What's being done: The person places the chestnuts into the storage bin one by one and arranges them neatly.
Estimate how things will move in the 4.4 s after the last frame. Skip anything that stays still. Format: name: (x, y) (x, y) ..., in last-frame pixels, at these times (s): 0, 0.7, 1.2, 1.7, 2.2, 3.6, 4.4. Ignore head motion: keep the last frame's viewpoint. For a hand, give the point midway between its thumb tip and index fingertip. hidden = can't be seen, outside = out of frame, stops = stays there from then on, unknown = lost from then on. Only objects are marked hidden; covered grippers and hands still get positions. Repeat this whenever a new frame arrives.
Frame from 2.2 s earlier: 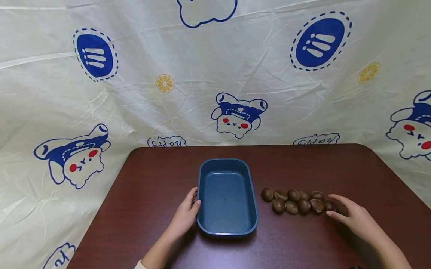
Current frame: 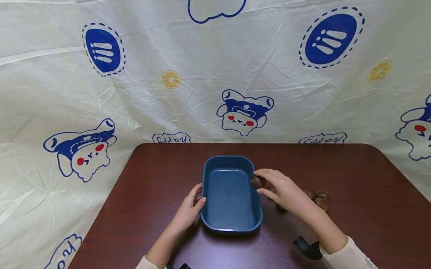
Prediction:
brown chestnut: (257, 182) (226, 202) (217, 215) (217, 219) stops
right hand: (263, 181) (231, 202) (223, 215) (223, 218) (222, 205) (290, 190) (324, 195)

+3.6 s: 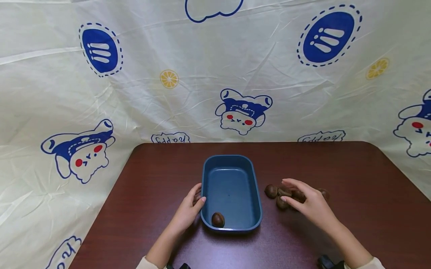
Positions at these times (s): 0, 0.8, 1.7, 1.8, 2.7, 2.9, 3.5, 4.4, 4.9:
brown chestnut: (321, 202) (321, 202) (322, 202) (322, 202) (295, 185) (286, 184) (253, 182) (218, 197) (215, 203)
right hand: (289, 188) (323, 193) (321, 199) (322, 197) (297, 182) (289, 181) (256, 182) (222, 196) (219, 202)

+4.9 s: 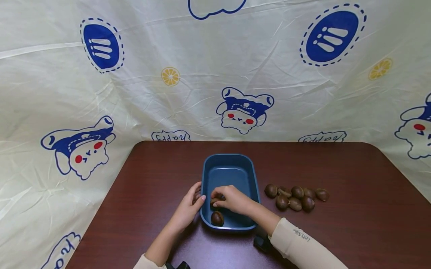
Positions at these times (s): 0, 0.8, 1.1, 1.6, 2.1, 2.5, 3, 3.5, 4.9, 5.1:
brown chestnut: (308, 203) (308, 203) (308, 203) (308, 203) (308, 203) (308, 203) (308, 203) (307, 202) (274, 178) (262, 175)
right hand: (219, 201) (221, 193) (223, 190) (236, 183) (268, 181) (290, 184) (307, 192) (309, 198) (277, 175) (266, 173)

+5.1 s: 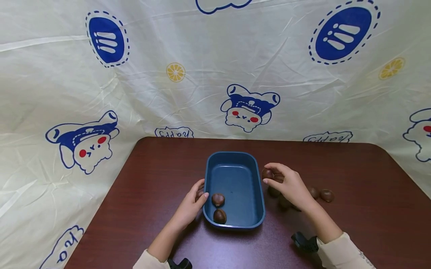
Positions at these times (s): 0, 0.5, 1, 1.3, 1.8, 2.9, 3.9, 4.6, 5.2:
brown chestnut: (267, 174) (239, 176) (224, 181) (220, 185) (218, 190) stops
right hand: (271, 173) (243, 174) (227, 180) (223, 184) (223, 187) (232, 177) (280, 183) (300, 196) (300, 201)

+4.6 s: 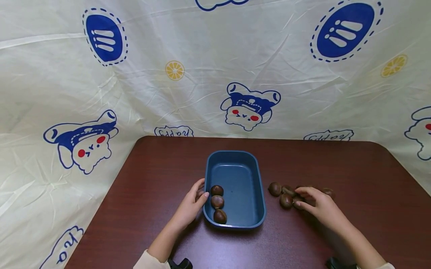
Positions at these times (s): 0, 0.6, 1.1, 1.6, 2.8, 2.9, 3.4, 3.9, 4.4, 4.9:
brown chestnut: (298, 202) (299, 203) (298, 200) (288, 188) (231, 176) (228, 177) (220, 180) (219, 182) (216, 182) (221, 182)
right hand: (301, 195) (300, 200) (302, 196) (293, 185) (235, 175) (232, 175) (224, 178) (225, 179) (226, 178) (228, 174)

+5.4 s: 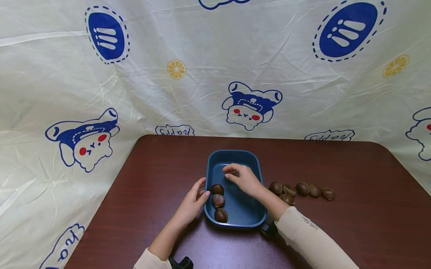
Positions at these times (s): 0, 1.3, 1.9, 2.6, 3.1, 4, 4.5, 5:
brown chestnut: (288, 199) (288, 199) (288, 199) (287, 199) (278, 183) (236, 169) (224, 172) (218, 179)
right hand: (232, 171) (281, 180) (291, 194) (290, 195) (281, 181) (239, 167) (229, 170) (227, 177)

